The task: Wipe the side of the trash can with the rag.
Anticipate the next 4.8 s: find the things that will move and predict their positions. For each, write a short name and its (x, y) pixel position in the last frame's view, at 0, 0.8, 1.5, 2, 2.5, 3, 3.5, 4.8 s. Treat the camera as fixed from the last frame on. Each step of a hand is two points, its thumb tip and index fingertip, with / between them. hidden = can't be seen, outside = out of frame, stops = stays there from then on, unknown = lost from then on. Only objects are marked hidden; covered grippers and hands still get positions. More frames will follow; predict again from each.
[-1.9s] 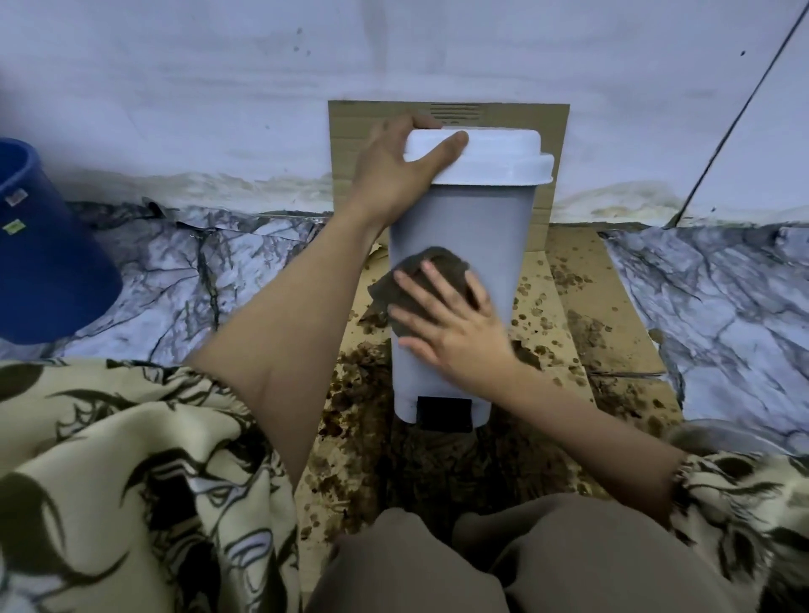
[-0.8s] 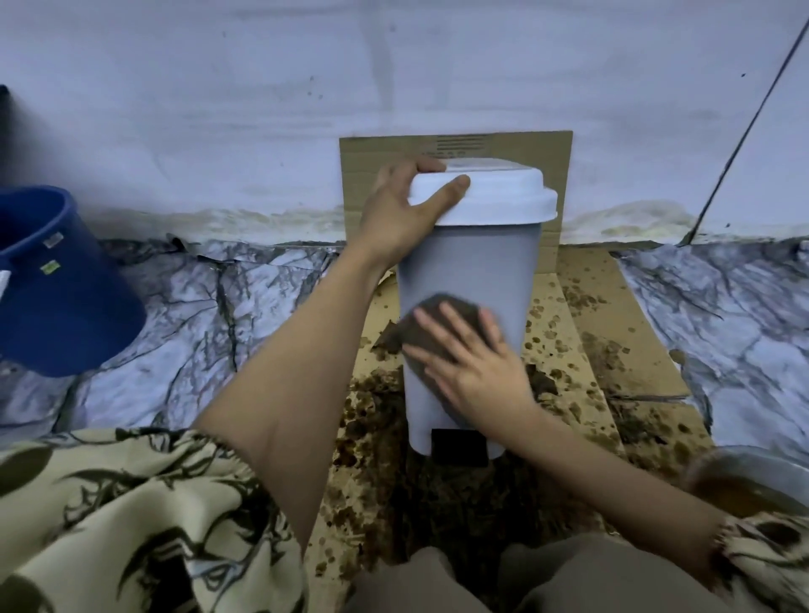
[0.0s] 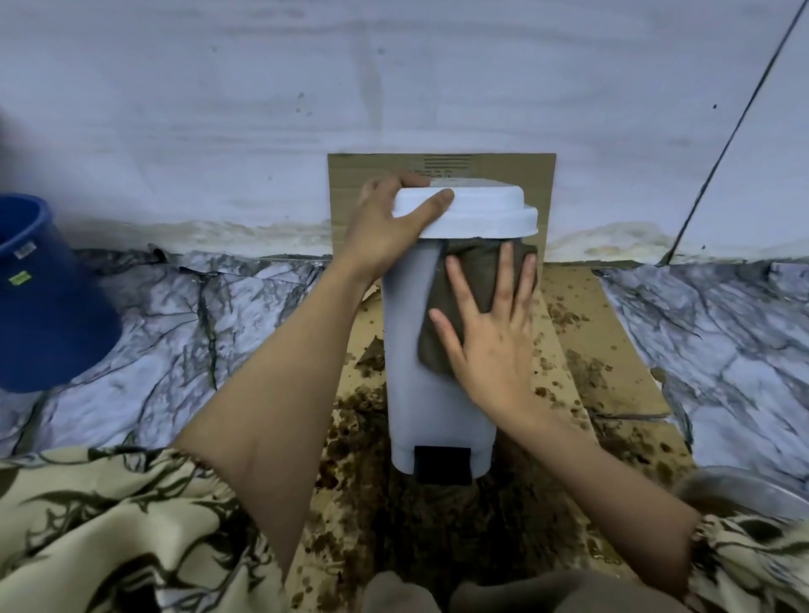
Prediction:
grey pedal trash can with white lid: (449, 316) (444, 313) (448, 309) (449, 322) (451, 325) (451, 324) (452, 316) (450, 395)
dark olive rag: (474, 297) (471, 401) (491, 427) (498, 294) (447, 302) (475, 315) (437, 352) (450, 326)
left hand: (446, 195)/(432, 189) (437, 195)/(424, 190) (446, 190)/(429, 189) (447, 195)/(430, 190) (447, 198)/(433, 193) (450, 197)/(437, 192) (445, 200)/(435, 193) (368, 280)/(366, 232)
right hand: (438, 308)/(459, 255) (434, 427)/(468, 364) (468, 446)/(502, 387) (478, 288)/(507, 239) (420, 348)/(403, 290) (435, 345)/(438, 290) (417, 384)/(394, 341) (518, 311)/(534, 284)

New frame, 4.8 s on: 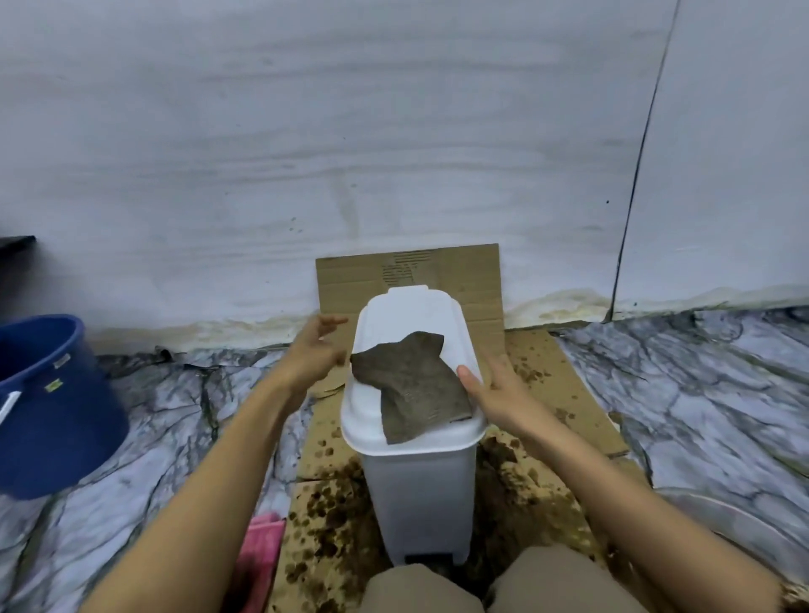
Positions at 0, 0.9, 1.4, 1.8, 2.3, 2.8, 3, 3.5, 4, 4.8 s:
grey pedal trash can with white lid: (417, 436) (430, 428) (426, 414) (434, 409) (430, 411) (429, 412) (427, 408) (427, 399) (434, 385) (435, 379)
dark olive rag: (412, 383) (412, 383) (475, 340) (488, 324) (468, 338) (415, 335) (485, 332) (452, 329) (412, 376) (444, 437)
left hand: (350, 355)/(347, 321) (385, 347)/(336, 329) (362, 352)/(348, 343) (379, 353)/(358, 341) (385, 371)/(333, 329) (397, 405)/(345, 334) (392, 367)/(347, 329) (390, 329)/(377, 311) (405, 314)/(380, 297) (411, 306)/(380, 295)
right hand: (456, 366)/(471, 347) (558, 336)/(532, 359) (490, 330)/(506, 318) (434, 330)/(464, 298) (431, 364)/(423, 334) (386, 365)/(377, 334) (465, 357)/(467, 330) (452, 375)/(430, 355) (387, 417)/(386, 388) (426, 460)/(422, 434)

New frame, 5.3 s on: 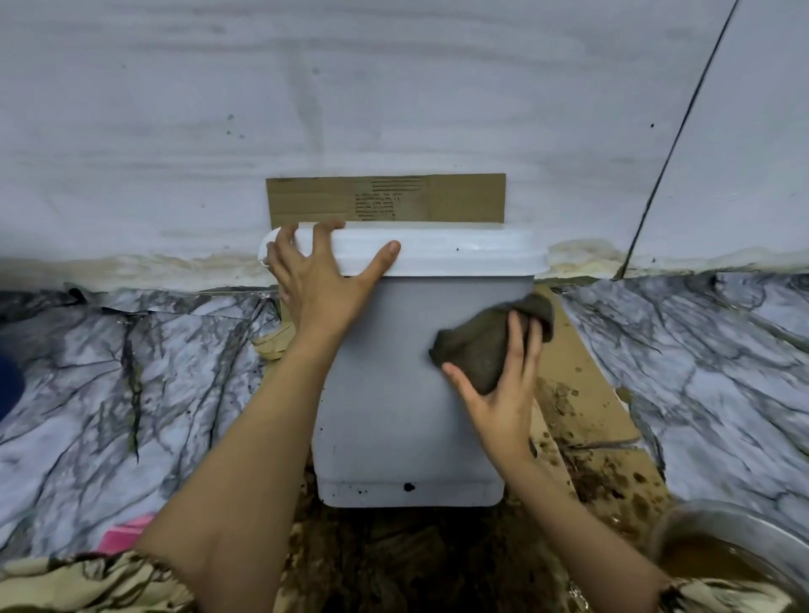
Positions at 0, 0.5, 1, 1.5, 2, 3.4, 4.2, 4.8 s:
dark olive rag: (489, 341) (480, 337) (388, 437) (358, 476) (395, 370) (331, 394) (347, 324) (430, 341)
left hand: (391, 248)/(344, 230) (389, 242)/(346, 225) (384, 252)/(343, 226) (378, 252)/(344, 227) (380, 254)/(342, 222) (352, 251)/(342, 228) (345, 247)/(338, 233) (366, 250)/(335, 228)
right hand: (449, 365)/(510, 314) (427, 364)/(488, 309) (412, 487)/(373, 457) (386, 520)/(356, 496) (384, 427)/(363, 386) (340, 458)/(314, 414) (353, 363)/(339, 321) (432, 370)/(428, 343)

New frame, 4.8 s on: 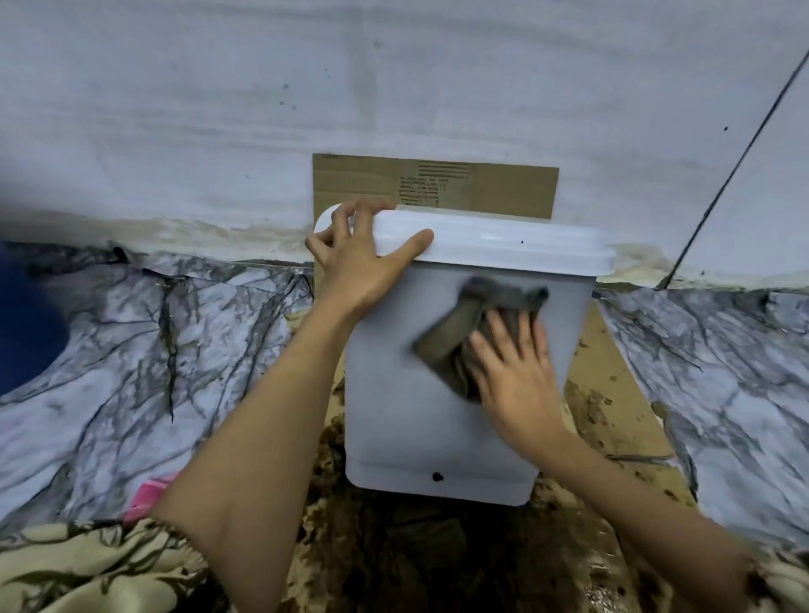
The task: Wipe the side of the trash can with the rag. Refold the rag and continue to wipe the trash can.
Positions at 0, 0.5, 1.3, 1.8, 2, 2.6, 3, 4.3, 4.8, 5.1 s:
grey pedal trash can with white lid: (455, 354) (465, 354) (467, 351) (463, 360) (465, 364) (458, 395) (456, 409) (467, 411) (458, 379) (460, 403)
dark olive rag: (478, 335) (453, 419) (546, 392) (540, 311) (477, 322) (533, 289) (504, 304) (430, 296) (449, 251) (456, 300)
left hand: (429, 236)/(396, 210) (440, 244)/(395, 213) (440, 241)/(395, 210) (434, 247)/(391, 212) (434, 253)/(392, 216) (415, 301)/(370, 248) (398, 333)/(361, 268) (441, 234)/(430, 264) (374, 227)/(371, 237) (412, 305)/(377, 305)
right hand: (478, 365)/(475, 337) (482, 472)/(456, 430) (531, 412)/(546, 372) (522, 329)/(529, 313) (481, 353)/(479, 307) (525, 348)/(516, 293) (543, 351)/(514, 294) (558, 329)/(550, 299) (566, 203)/(550, 184) (496, 257)/(490, 245)

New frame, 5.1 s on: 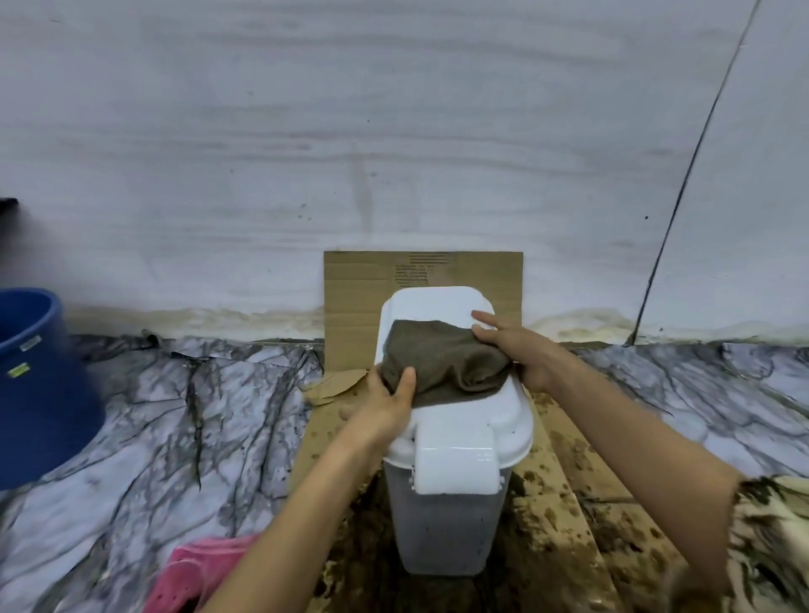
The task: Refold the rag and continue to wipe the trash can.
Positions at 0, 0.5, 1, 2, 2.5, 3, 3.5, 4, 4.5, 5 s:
grey pedal trash can with white lid: (449, 436) (452, 437) (452, 437) (452, 437) (451, 437) (449, 431) (448, 406) (445, 421) (437, 427) (443, 433)
dark olive rag: (442, 361) (445, 364) (457, 349) (445, 363) (466, 425) (457, 343) (446, 294) (469, 375) (443, 314) (460, 446)
left hand: (409, 365)/(383, 368) (417, 331)/(386, 299) (450, 326)/(435, 302) (425, 341)/(413, 312) (406, 346)/(417, 330) (413, 358)/(413, 338) (416, 369)/(427, 354) (406, 373)/(426, 358) (386, 369)/(409, 355) (400, 372)/(422, 360)
right hand: (466, 328)/(463, 319) (484, 344)/(506, 361) (492, 273)/(497, 263) (496, 330)/(512, 298) (457, 467)/(434, 408) (440, 363)/(465, 327) (435, 300)/(455, 283) (469, 386)/(482, 355) (442, 318)/(452, 304) (473, 469)/(470, 429)

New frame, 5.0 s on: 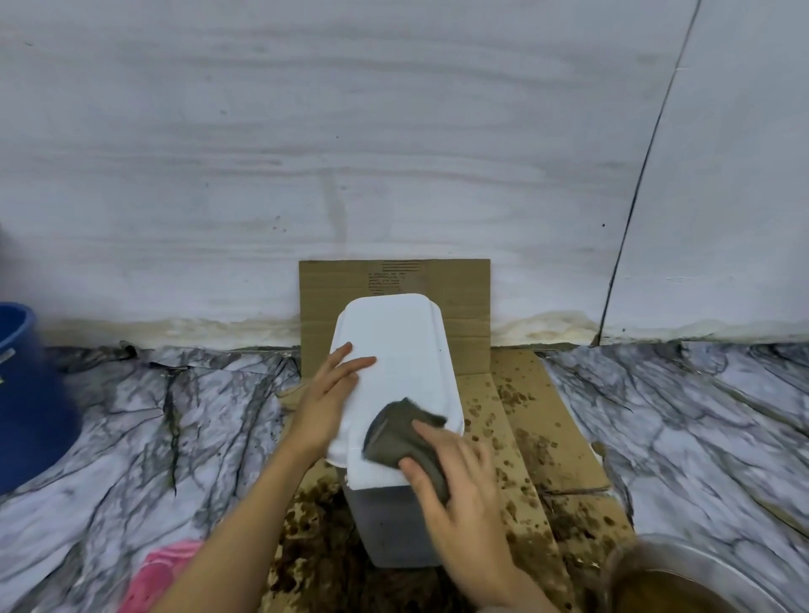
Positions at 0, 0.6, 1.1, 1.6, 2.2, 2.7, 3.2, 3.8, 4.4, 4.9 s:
grey pedal trash can with white lid: (394, 430) (396, 429) (367, 427) (368, 418) (388, 430) (397, 436) (395, 435) (402, 453) (393, 406) (391, 368)
dark olive rag: (404, 440) (434, 369) (401, 366) (398, 305) (423, 422) (414, 355) (397, 383) (440, 456) (417, 331) (412, 340)
left hand: (355, 375)/(376, 363) (353, 369)/(376, 360) (300, 386)/(310, 366) (315, 377)/(334, 360) (346, 372)/(369, 362) (363, 363)/(385, 355) (356, 366)/(368, 348) (377, 431)/(386, 393) (383, 319)/(389, 306) (397, 269)/(391, 257)
right hand: (406, 458)/(411, 424) (441, 375)/(430, 361) (406, 381)/(401, 360) (397, 305)/(397, 298) (440, 443)/(424, 418) (426, 365)/(401, 347) (402, 397)/(398, 371) (471, 461)/(454, 435) (423, 367)/(426, 325) (408, 362)/(413, 335)

